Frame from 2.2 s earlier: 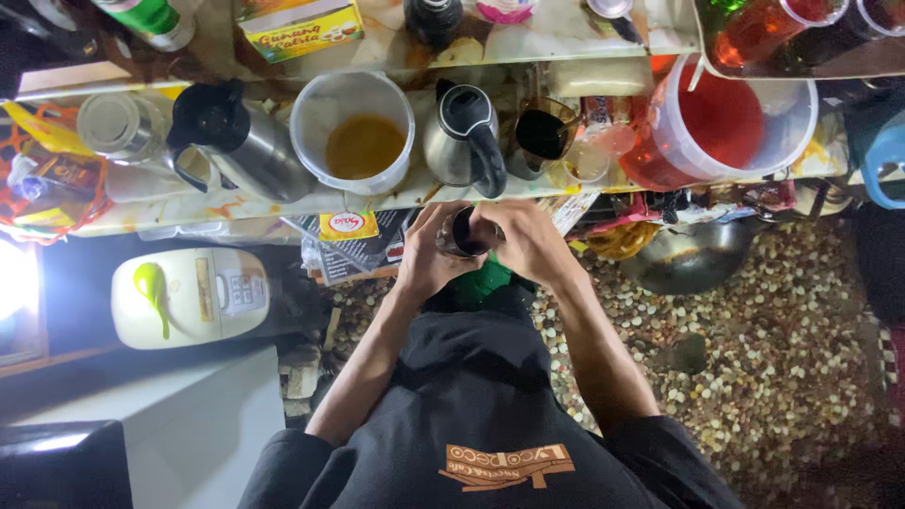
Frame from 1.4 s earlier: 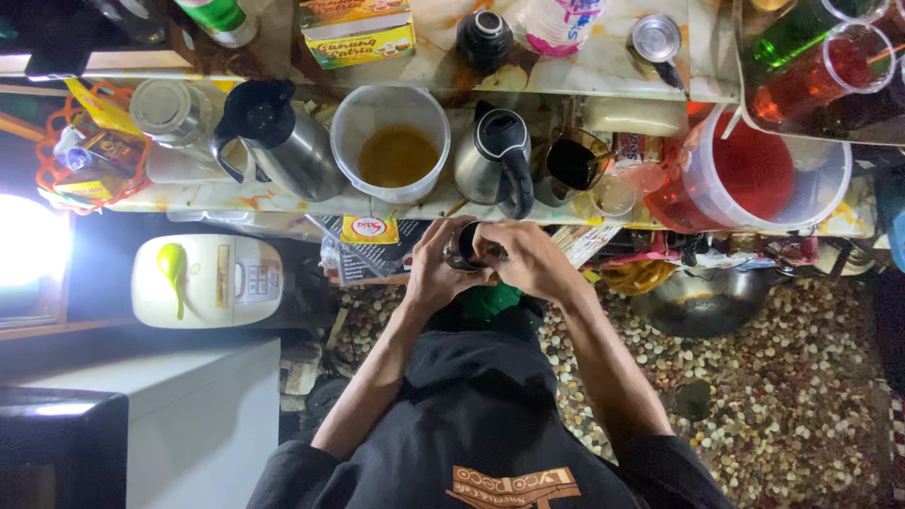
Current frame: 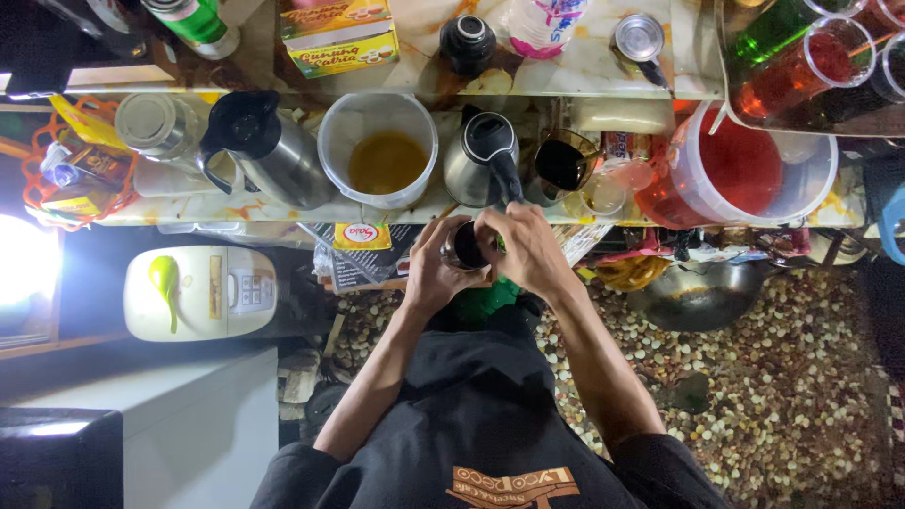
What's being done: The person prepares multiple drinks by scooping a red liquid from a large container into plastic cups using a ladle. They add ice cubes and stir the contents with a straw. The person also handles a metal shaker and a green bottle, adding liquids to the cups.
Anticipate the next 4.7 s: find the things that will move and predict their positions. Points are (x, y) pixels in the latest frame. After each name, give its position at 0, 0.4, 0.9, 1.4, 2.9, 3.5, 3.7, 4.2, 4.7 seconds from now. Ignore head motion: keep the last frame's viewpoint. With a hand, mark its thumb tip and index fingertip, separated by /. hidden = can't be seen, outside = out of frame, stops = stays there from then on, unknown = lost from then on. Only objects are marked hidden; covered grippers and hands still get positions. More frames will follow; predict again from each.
small steel cup: (464, 246) (473, 246) (470, 243) (473, 243) (490, 241) (492, 243) (495, 244) (494, 246) (495, 253)
left hand: (487, 272)/(467, 218) (495, 270)/(478, 217) (491, 269)/(472, 216) (491, 267)/(477, 215) (509, 268)/(494, 213) (507, 267)/(496, 214) (509, 269)/(500, 214) (506, 271)/(498, 218) (510, 282)/(502, 227)
right hand: (485, 249)/(482, 233) (495, 248)/(494, 237) (479, 245)/(482, 236) (493, 253)/(493, 240) (506, 238)/(510, 237) (506, 238)/(514, 235) (509, 240)/(516, 236) (516, 242)/(518, 240) (502, 259)/(514, 253)

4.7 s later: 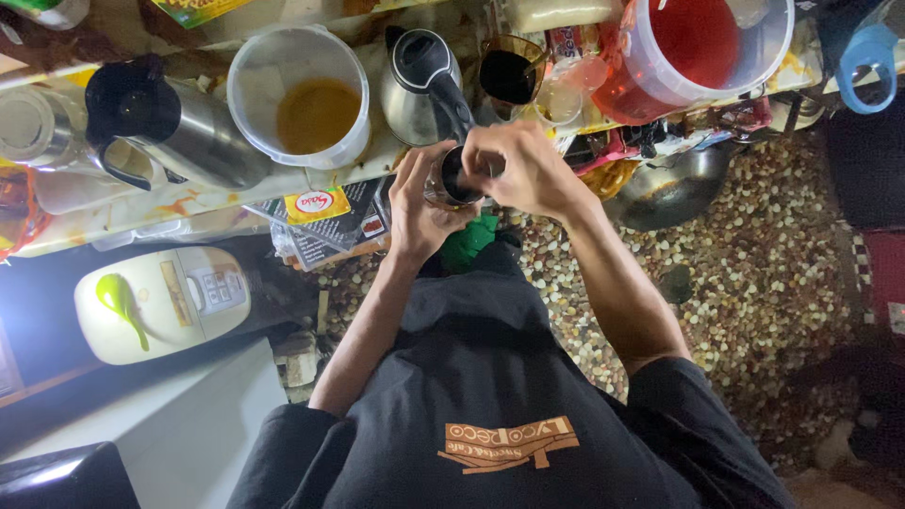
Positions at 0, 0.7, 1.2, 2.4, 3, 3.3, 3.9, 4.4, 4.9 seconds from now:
small steel cup: (451, 177) (459, 186) (463, 189) (458, 189) (463, 192) (464, 193) (467, 193) (467, 190) (483, 196)
left hand: (474, 205)/(450, 145) (478, 212)/(454, 155) (485, 215)/(462, 159) (486, 213)/(458, 157) (488, 216)/(467, 162) (491, 215)/(469, 160) (488, 214)/(469, 159) (491, 210)/(472, 159) (502, 222)/(489, 163)
right hand: (459, 181)/(469, 170) (485, 173)/(491, 168) (477, 196)/(487, 190) (478, 204)/(483, 192) (484, 194)/(486, 187) (487, 210)/(489, 198) (478, 194)/(483, 183) (486, 188)/(489, 181) (505, 184)/(512, 178)

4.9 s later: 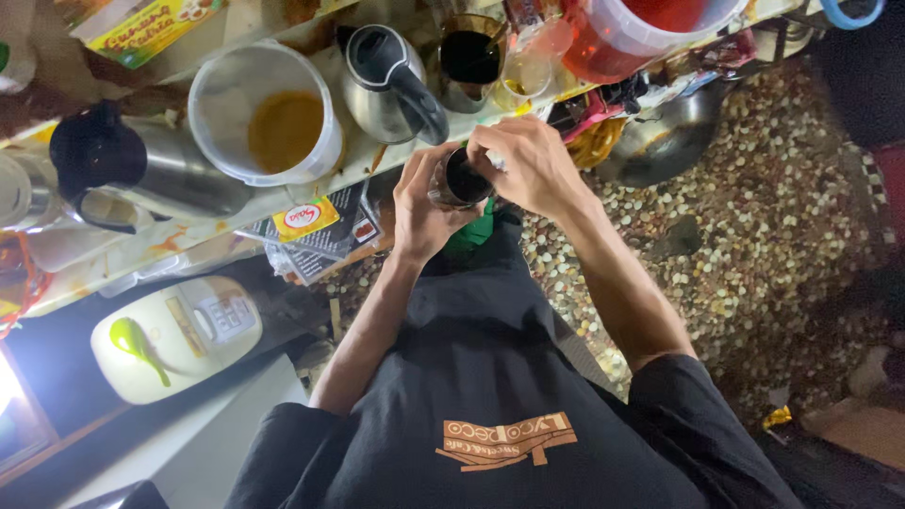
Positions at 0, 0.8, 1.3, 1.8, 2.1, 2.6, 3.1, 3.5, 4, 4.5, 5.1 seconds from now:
small steel cup: (458, 178) (500, 158) (550, 97) (548, 73) (547, 68) (553, 65) (561, 55) (563, 48) (555, 50) (549, 50) (545, 44)
clear plastic spoon: hidden hidden (571, 75) (566, 50) (563, 45) (569, 41) (580, 31) (575, 24) (570, 35) hidden hidden
left hand: (483, 201)/(457, 144) (521, 185)/(502, 125) (571, 117)/(547, 67) (574, 90)/(539, 41) (574, 85)/(534, 38) (579, 87)/(540, 38) (584, 79)/(547, 25) (586, 74)/(551, 20) (577, 77)/(543, 21) (570, 75)/(534, 23) (570, 68)/(533, 18)
right hand: (478, 162)/(483, 155) (529, 161)/(528, 155) (576, 72)/(580, 63) (568, 60)/(571, 43) (567, 51)/(571, 35) (583, 28)/(578, 20) (586, 28)/(596, 16) (580, 10)/(587, 5) (577, 44)/(584, 23) (579, 32)/(578, 22) (568, 23)/(574, 17)

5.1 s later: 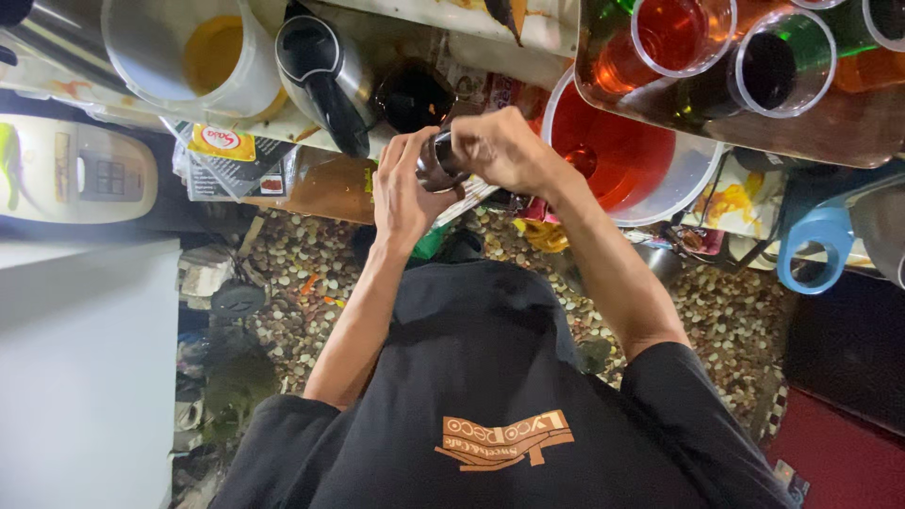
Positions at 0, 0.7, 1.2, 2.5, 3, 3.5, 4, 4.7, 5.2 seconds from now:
left hand: (456, 192)/(436, 132) (457, 182)/(429, 127) (460, 181)/(434, 125) (456, 181)/(437, 120) (459, 178)/(437, 120) (453, 181)/(436, 121) (444, 181)/(435, 121) (438, 180)/(436, 119) (425, 174)/(435, 115)
right hand: (463, 157)/(465, 157) (475, 155)/(470, 141) (466, 156)/(473, 144) (486, 148)/(489, 128) (476, 133)/(483, 118) (472, 140)/(480, 126) (463, 138)/(475, 118) stops

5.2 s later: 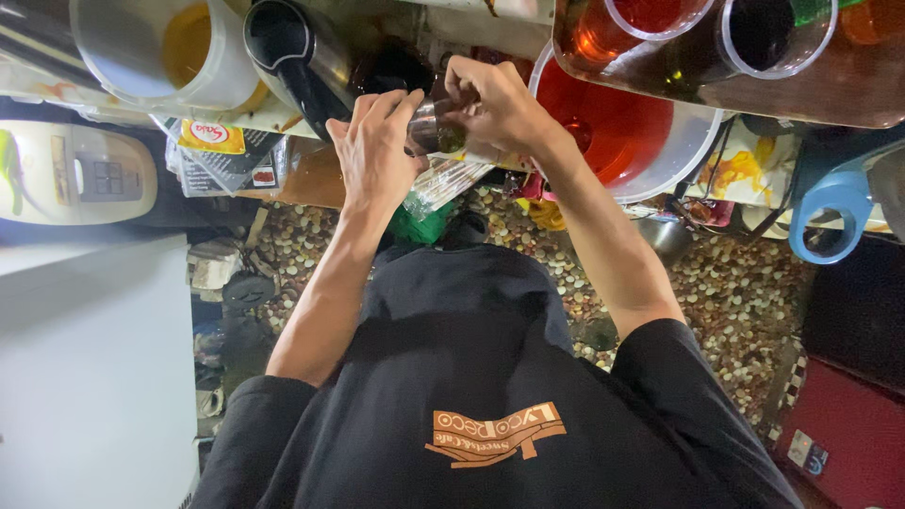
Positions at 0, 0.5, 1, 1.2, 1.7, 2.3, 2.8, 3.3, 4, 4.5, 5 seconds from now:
small steel cup: (423, 124) (423, 122) (423, 120) (418, 116) (425, 109) (432, 106) (433, 116) (438, 121) (489, 201) (465, 224) (461, 224)
clear plastic spoon: (450, 112) (458, 118) (461, 122) (465, 123) (490, 133) (508, 178) hidden hidden (603, 173) (598, 149) (603, 170)
left hand: (411, 156)/(415, 92) (405, 146)/(425, 94) (409, 137)/(439, 96) (409, 124)/(440, 93) (435, 117)/(472, 100) (421, 120)/(459, 101) (430, 121)/(462, 103) (427, 133)/(465, 103) (490, 233)/(496, 174) (471, 255)/(469, 193) (464, 248)/(464, 197)
right hand: (446, 117)/(459, 93) (456, 120)/(466, 102) (465, 125)/(470, 106) (475, 122)/(470, 96) (493, 135)/(512, 110) (503, 183)/(522, 183) (482, 197)/(491, 197) (499, 192)/(515, 187) (618, 187)/(641, 176) (622, 159)/(637, 153) (635, 189)/(679, 191)

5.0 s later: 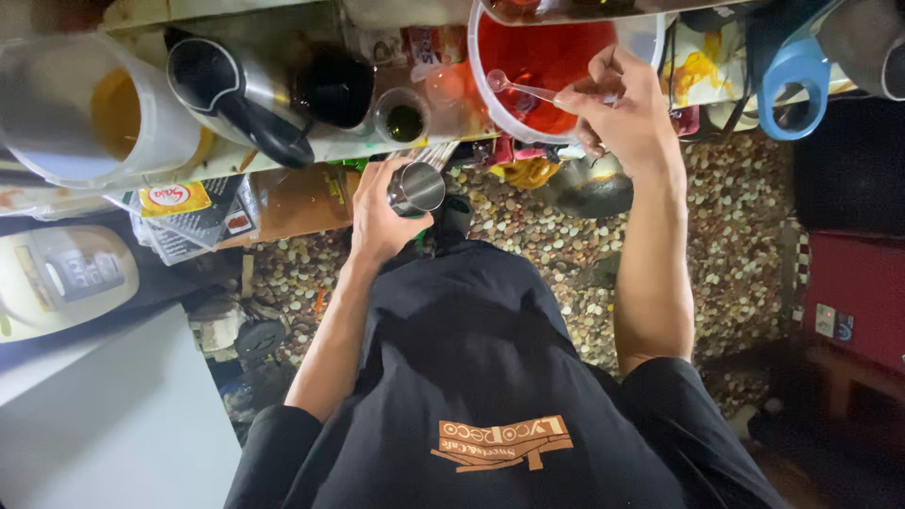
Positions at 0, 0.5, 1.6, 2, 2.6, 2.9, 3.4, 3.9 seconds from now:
small steel cup: (416, 189) (394, 205) (391, 184) (390, 182) (390, 180) (390, 177) (398, 169) (401, 161)
clear plastic spoon: (526, 89) (462, 122) hidden hidden hidden hidden hidden hidden
left hand: (427, 212)/(410, 162) (407, 231)/(388, 180) (403, 213)/(383, 153) (401, 211)/(384, 151) (401, 207)/(382, 149) (405, 207)/(385, 151) (411, 195)/(388, 142) (417, 185)/(394, 137)
right hand: (562, 97)/(602, 85) (477, 127)/(492, 121) (452, 112)/(447, 93) (447, 112)/(441, 94) (439, 116)/(442, 108) (449, 95)/(446, 88) (429, 123)/(430, 110) (426, 96)/(424, 94)

